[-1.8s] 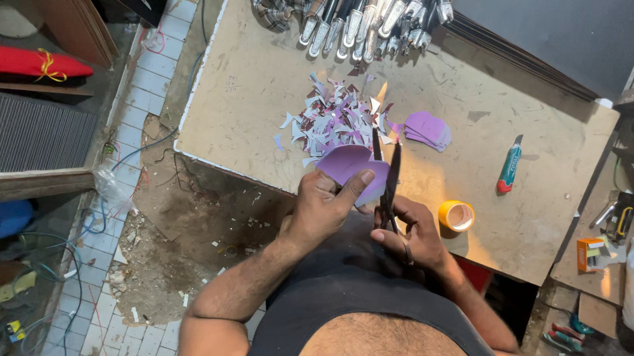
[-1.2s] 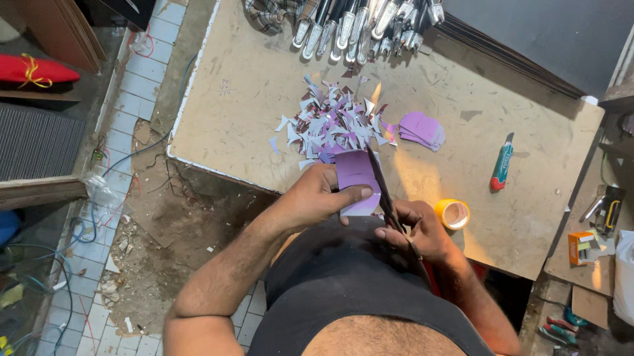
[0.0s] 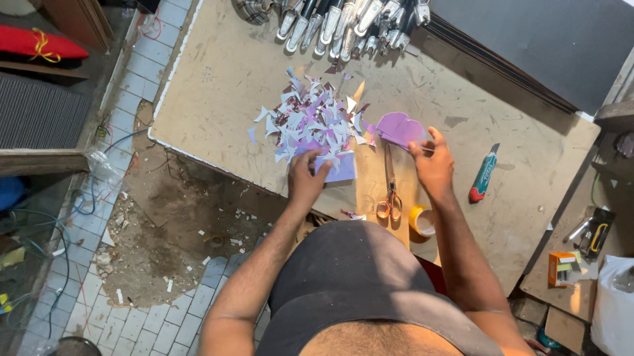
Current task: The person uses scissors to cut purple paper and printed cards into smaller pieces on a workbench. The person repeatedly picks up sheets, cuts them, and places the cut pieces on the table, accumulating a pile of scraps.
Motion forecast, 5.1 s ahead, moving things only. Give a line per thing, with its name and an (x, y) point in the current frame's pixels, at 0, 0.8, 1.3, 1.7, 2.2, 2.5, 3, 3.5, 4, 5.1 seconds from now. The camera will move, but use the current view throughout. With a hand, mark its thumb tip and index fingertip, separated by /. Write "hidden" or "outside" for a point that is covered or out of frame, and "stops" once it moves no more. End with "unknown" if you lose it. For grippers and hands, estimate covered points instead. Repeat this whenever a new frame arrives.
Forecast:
large metal scissors: (390, 190) (390, 190) (390, 190) (390, 190) (390, 190) (390, 190) (390, 190) (390, 190) (390, 190) (405, 212)
lavender paper piece: (339, 167) (324, 182) (326, 183) (329, 187) (332, 193) (331, 193) (318, 225) (289, 254) outside hidden
left hand: (331, 165)/(320, 152) (329, 172)/(314, 165) (327, 172)/(313, 165) (328, 172)/(313, 166) (329, 174)/(314, 167) (329, 174)/(314, 167) (328, 184)/(316, 167) (326, 187)/(326, 177) (333, 176)/(337, 164) (328, 207)/(340, 195)
right hand: (413, 145)/(424, 132) (348, 182)/(360, 156) (348, 187)/(356, 156) (349, 190)/(357, 157) (350, 195)/(357, 160) (347, 187)/(351, 165) (352, 177)/(351, 167) (342, 182)/(338, 178) (345, 191)/(345, 172) (376, 237)/(380, 235)

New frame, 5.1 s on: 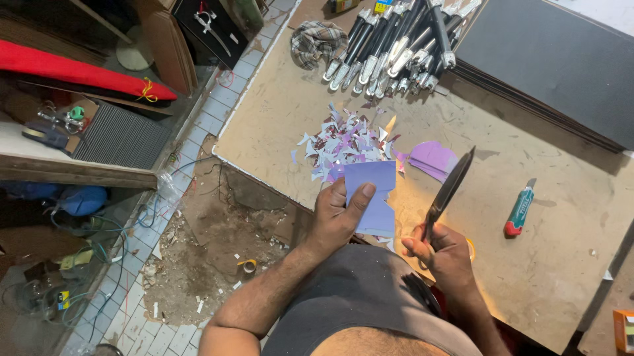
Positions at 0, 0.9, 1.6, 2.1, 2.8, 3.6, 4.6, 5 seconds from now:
large metal scissors: (436, 210) (384, 170) (378, 180) (387, 164) (386, 151) (367, 171) (379, 183) (425, 202)
lavender paper piece: (372, 198) (358, 144) (344, 160) (344, 143) (338, 127) (336, 117) (356, 143) (364, 156)
left hand: (370, 188)/(380, 182) (362, 134)/(369, 143) (355, 157)/(358, 172) (350, 136)/(356, 149) (346, 133)/(352, 142) (347, 122)/(355, 127) (361, 152)/(360, 165) (369, 162)/(368, 172)
right hand: (408, 240)/(411, 241) (362, 204)/(360, 197) (362, 212)/(366, 202) (364, 199)/(367, 192) (360, 179)/(366, 180) (346, 197)/(356, 201) (366, 210)/(380, 215) (409, 221)/(421, 229)

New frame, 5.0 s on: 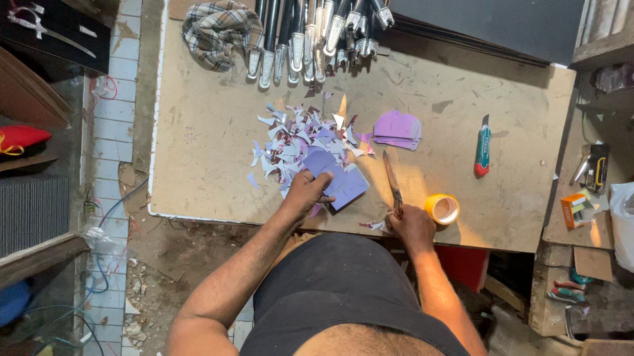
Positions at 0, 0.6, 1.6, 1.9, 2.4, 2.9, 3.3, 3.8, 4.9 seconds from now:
lavender paper piece: (322, 169) (392, 137) (397, 130) stops
stack of uncut cards: (347, 186) (352, 189) (333, 191) (333, 194) (331, 195) (327, 198) (335, 179) stops
left hand: (329, 174)/(331, 182) (347, 180)/(338, 164) (315, 196)/(309, 176) (318, 195)/(310, 176) (316, 190)/(309, 175) (318, 192)/(311, 174) (321, 193)/(309, 174) (323, 192)/(309, 171) (331, 205)/(334, 173)
right hand: (385, 213)/(398, 216) (407, 145)/(419, 132) (339, 211)/(356, 185) (346, 205)/(355, 194) (364, 200)/(371, 194) (352, 190)/(364, 187) (352, 196)/(359, 190) (347, 200)/(358, 191) (321, 225)/(336, 198)

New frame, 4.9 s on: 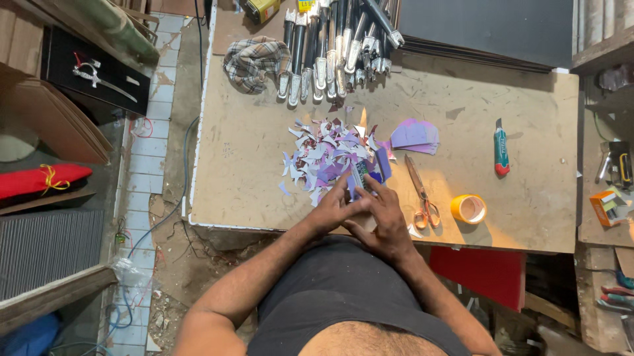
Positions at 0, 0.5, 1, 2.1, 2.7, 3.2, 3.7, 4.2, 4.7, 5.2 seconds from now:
purple printed card: (365, 178) (359, 195) (363, 202) (369, 225) (364, 225) (368, 212) (333, 188) (361, 204) (370, 206) (380, 170)
left hand: (361, 201)/(359, 174) (358, 197)/(360, 181) (355, 199)/(360, 179) (358, 212)/(364, 194) (355, 212)/(359, 192) (360, 205)/(362, 188) (329, 190)/(329, 173) (358, 209)/(362, 194) (371, 208)/(378, 191) (383, 164)/(385, 156)
right hand: (354, 217)/(365, 188) (371, 204)/(386, 177) (375, 211)/(377, 192) (397, 237)/(374, 215) (389, 224)/(383, 220) (403, 212)/(395, 213) (385, 192)/(401, 184) (371, 211)/(376, 187) (374, 214)/(377, 203) (383, 187)/(393, 170)

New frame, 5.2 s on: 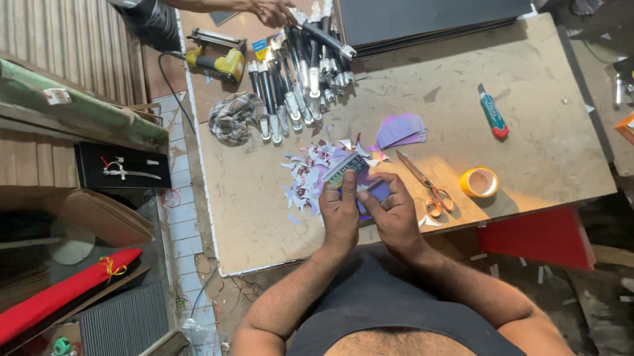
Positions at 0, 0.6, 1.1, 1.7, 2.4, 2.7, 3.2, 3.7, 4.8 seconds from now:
large metal scissors: (427, 185) (415, 188) (411, 202) (375, 211) (382, 223) (384, 226) (383, 232) (371, 218) (369, 220)
purple printed card: (354, 180) (333, 198) (352, 213) (364, 215) (365, 233) (370, 248) (357, 246) (346, 235) (342, 207)
left hand: (351, 175)/(355, 166) (327, 189)/(331, 184) (344, 195)/(350, 189) (352, 195)/(353, 190) (353, 211)/(362, 214) (357, 224)/(368, 223) (353, 225)/(364, 229) (332, 216)/(341, 212) (342, 203)/(353, 206)
right hand: (362, 195)/(368, 175) (422, 211)/(428, 202) (399, 242)/(410, 238) (374, 252)/(364, 228) (392, 253)/(381, 240) (401, 258)/(400, 243) (393, 258)/(404, 251) (379, 252)/(382, 245) (371, 259)/(364, 229)

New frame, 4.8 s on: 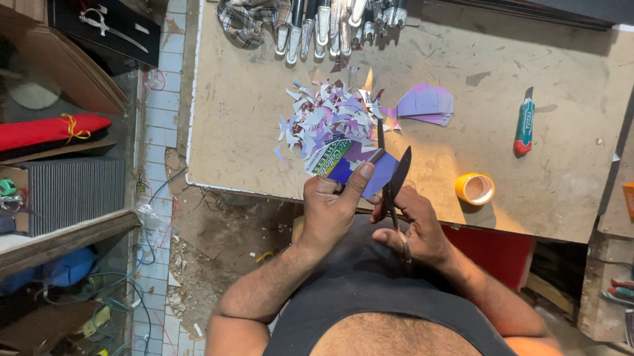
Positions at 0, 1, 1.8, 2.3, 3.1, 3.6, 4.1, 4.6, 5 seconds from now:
large metal scissors: (388, 198) (377, 203) (392, 188) (419, 161) (438, 148) stops
purple printed card: (355, 166) (358, 182) (354, 172) (344, 153) (418, 109) stops
purple printed card with white back: (359, 161) (359, 161) (359, 161) (359, 161) (366, 161) (370, 169) (393, 157) (373, 163) (379, 162)
stack of uncut cards: (363, 156) (363, 156) (363, 156) (363, 156) (363, 156) (363, 156) (363, 156) (363, 156) (386, 148)
left hand: (367, 169)/(375, 175) (367, 191)/(371, 195) (362, 176)/(364, 182) (349, 156)/(356, 168) (344, 183)/(347, 154) (351, 182)/(341, 166) (354, 168)/(348, 152) (350, 167)/(356, 160) (348, 166)/(335, 143)
right hand: (375, 239)/(375, 202) (388, 237)/(390, 222) (387, 221)/(398, 211) (402, 187)/(411, 179) (363, 181)/(368, 156) (375, 182)/(377, 175) (391, 167)/(392, 156) (386, 163)/(395, 150) (368, 173)/(375, 152)

